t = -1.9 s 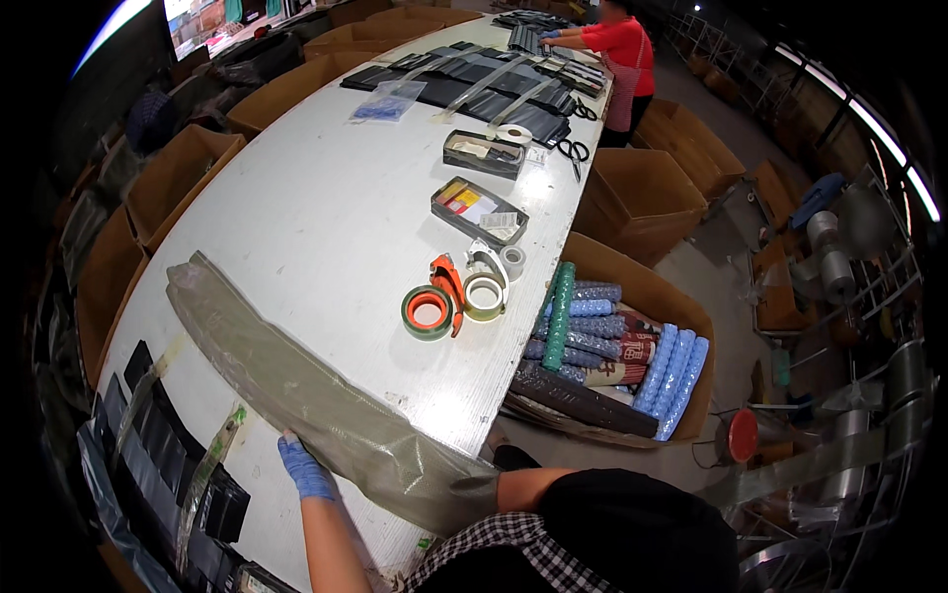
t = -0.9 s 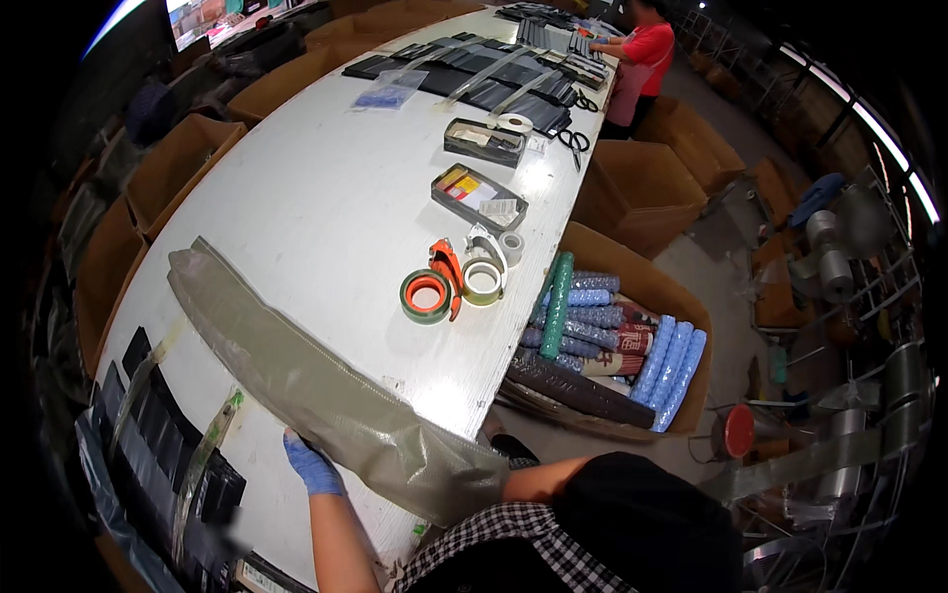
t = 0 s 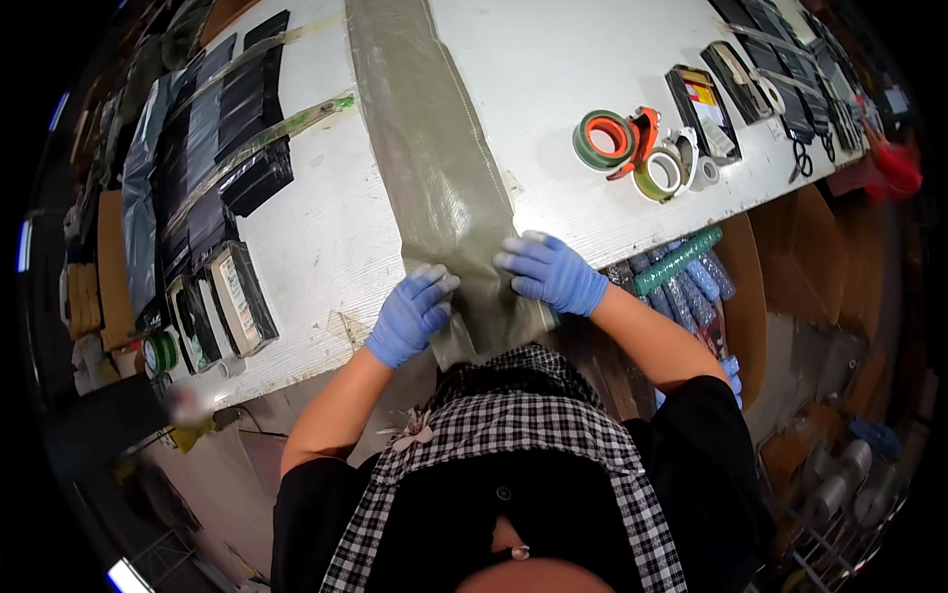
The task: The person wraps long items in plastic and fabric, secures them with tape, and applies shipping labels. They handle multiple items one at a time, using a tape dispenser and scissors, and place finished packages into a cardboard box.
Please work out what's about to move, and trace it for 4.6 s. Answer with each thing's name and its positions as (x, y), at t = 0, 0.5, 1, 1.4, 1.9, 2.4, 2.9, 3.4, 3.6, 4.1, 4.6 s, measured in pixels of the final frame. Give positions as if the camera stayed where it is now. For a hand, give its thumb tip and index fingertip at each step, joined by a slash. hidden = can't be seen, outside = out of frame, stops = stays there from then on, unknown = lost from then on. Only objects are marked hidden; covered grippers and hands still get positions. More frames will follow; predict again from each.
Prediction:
long olive-green woven bag package: (437, 156) (428, 120) (442, 206) (448, 227) (464, 226) (460, 252) (467, 250) (467, 250) (454, 240) (479, 223) (473, 243)
white tape dispenser with clear tape: (665, 166) (665, 166) (665, 166) (665, 166) (660, 173) (554, 409) (601, 339) (545, 324) (534, 320) (489, 373) (591, 332)
left hand: (446, 305)/(456, 295) (407, 217)/(418, 222) (440, 376)/(449, 380) (488, 407)/(489, 401) (510, 411)/(515, 400) (453, 406)/(491, 401) (415, 381)/(427, 382) (453, 379)/(434, 346) (481, 370)/(509, 339) (532, 366)/(578, 308) (499, 365)/(560, 336)
right hand: (526, 287)/(515, 284) (500, 188)/(500, 205) (527, 356)/(529, 365) (526, 362)/(525, 365) (657, 169)/(654, 175) (574, 385)/(571, 366) (623, 329)/(619, 312) (532, 334)/(541, 309) (521, 334)/(515, 331) (456, 391)/(476, 375) (618, 310)/(589, 298)

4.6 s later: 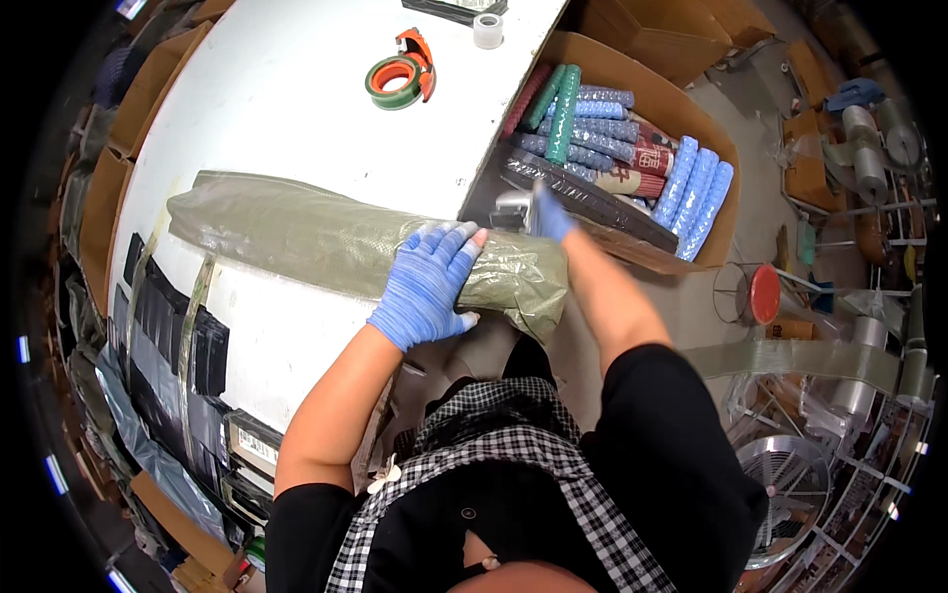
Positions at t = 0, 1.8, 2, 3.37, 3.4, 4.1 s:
long olive-green woven bag package: (363, 249) (360, 267) (341, 277) (273, 322) (293, 314) (333, 297)
white tape dispenser with clear tape: (518, 212) (533, 157) (450, 152) (409, 140) stops
left hand: (475, 308)/(483, 233) (478, 313)/(477, 255) (575, 303)/(561, 274) (345, 465)/(348, 449) (368, 462)/(369, 448) (381, 394)/(374, 386)
right hand: (524, 179)/(497, 197) (519, 189)/(527, 159) (459, 178)/(447, 166) (224, 195)/(211, 181) (246, 252)/(223, 235) (435, 306)/(426, 296)

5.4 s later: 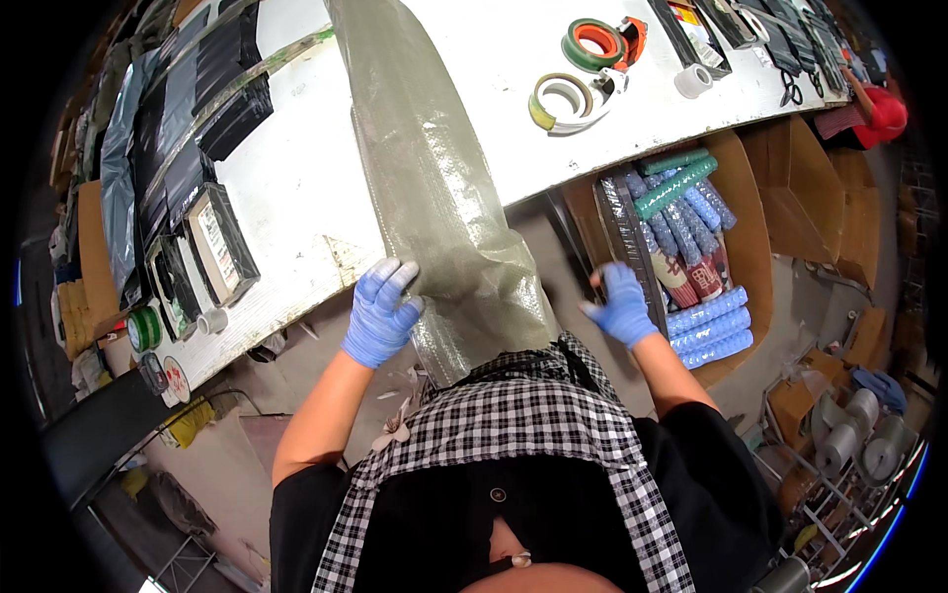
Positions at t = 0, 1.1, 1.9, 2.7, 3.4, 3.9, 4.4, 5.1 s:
long olive-green woven bag package: (430, 181) (426, 165) (425, 149) (421, 137) (418, 158) (425, 173) (438, 172) (483, 121)
orange tape dispenser with green tape: (603, 44) (603, 44) (603, 44) (600, 10) (505, 294) (518, 273) (529, 246) (515, 263)
left hand: (417, 297)/(419, 294) (416, 300)/(427, 309) (483, 316)/(482, 311) (487, 323)/(490, 309) (419, 299)/(464, 285) (393, 294)/(412, 296) (454, 259)/(459, 256) (514, 199)/(570, 166)
right hand: (584, 305)/(598, 279) (526, 246)/(521, 248) (614, 53)/(652, 69) (598, 13)/(629, 36) (539, 301)/(527, 254) (569, 260)/(544, 233) (519, 270)/(521, 228) (505, 257)/(524, 241)

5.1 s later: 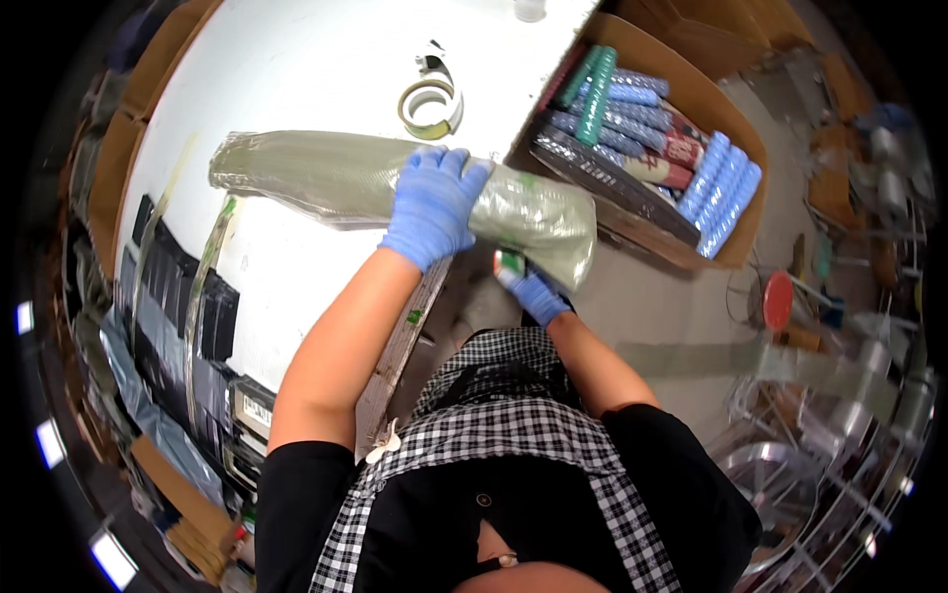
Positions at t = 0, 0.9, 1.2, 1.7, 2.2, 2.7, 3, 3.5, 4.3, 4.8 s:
long olive-green woven bag package: (393, 181) (385, 194) (401, 193) (401, 200) (396, 199) (398, 204) (404, 199) (415, 190) (294, 226) (269, 233)
orange tape dispenser with green tape: (511, 267) (545, 358) (573, 197) (595, 158) (639, 146) (594, 110) (600, 78) (516, 36) (496, 53) (496, 53)
left hand: (467, 220)/(487, 160) (459, 243)/(479, 176) (471, 243)/(499, 185) (471, 243)/(494, 184) (468, 237)/(490, 183) (470, 230)/(485, 164) (473, 222)/(484, 151) (600, 239)/(600, 183) (388, 353)/(334, 325) (302, 404)/(298, 401)
right hand: (500, 268)/(507, 243) (601, 365)/(550, 332) (595, 182)/(562, 185) (616, 145)/(575, 151) (617, 113)/(622, 101) (623, 49)/(579, 66) (573, 57)/(571, 56) (501, 75)/(507, 58) (429, 289)/(432, 278) (381, 289)/(367, 276)

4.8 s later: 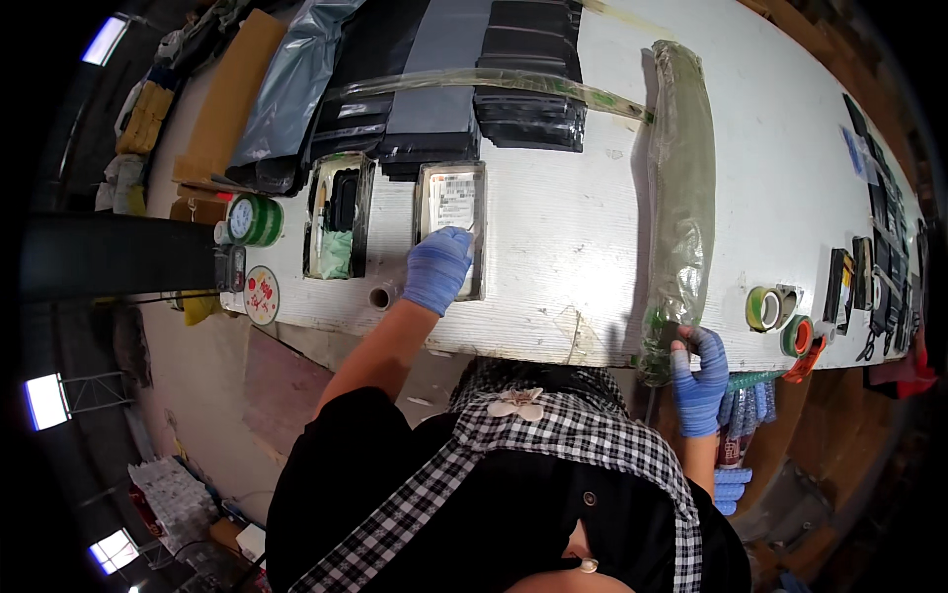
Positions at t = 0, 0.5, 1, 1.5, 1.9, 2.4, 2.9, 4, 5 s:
white shipping label: (455, 208) (519, 231) (668, 278) (677, 284) (635, 324) (608, 319) (631, 304) (687, 201) hidden
left hand: (469, 249)/(465, 240) (523, 294)/(514, 282) (612, 340)/(614, 329) (624, 341)/(626, 336) (630, 350)/(630, 346) (626, 358)/(624, 350) (601, 361)/(600, 361) (555, 356)/(568, 335) (888, 182)/(871, 121)
right hand: (677, 346)/(685, 333) (625, 338)/(606, 311) (664, 307)/(658, 279) (670, 312)/(669, 284) (644, 351)/(677, 281) (644, 340)/(642, 334) (636, 356)/(642, 347) (640, 244)/(664, 193) (876, 93)/(874, 109)

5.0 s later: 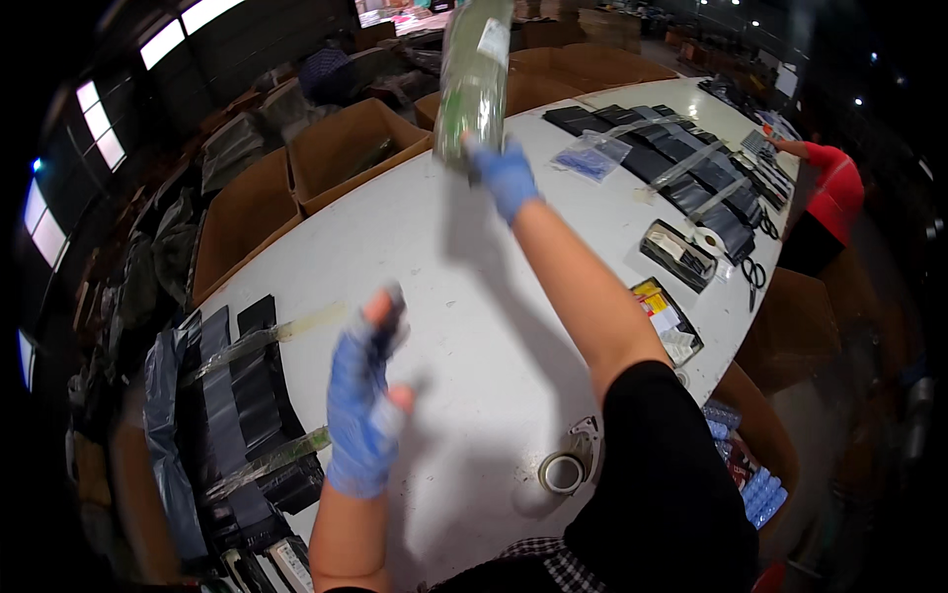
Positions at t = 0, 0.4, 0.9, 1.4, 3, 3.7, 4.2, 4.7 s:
white tape dispenser with clear tape: (567, 464) (567, 464) (567, 464) (567, 464) (567, 464) (547, 477) (644, 575) (639, 549)
long dark brown plastic-wrapped roll: hidden hidden (690, 523) (652, 507) (453, 517) (468, 506) (499, 543) (499, 543)
left hand: (414, 392)/(384, 299) (451, 550)/(452, 531) (533, 564)/(546, 529) (539, 547)/(548, 518) (440, 525)/(429, 497) outside/(524, 584) outside outside
right hand: (459, 142)/(498, 141) (464, 482)/(452, 469) (632, 555)/(633, 546) (645, 529)/(658, 497) (691, 579)/(710, 554) (560, 501)/(564, 486) (692, 547)/(667, 540) (676, 525)/(666, 516)

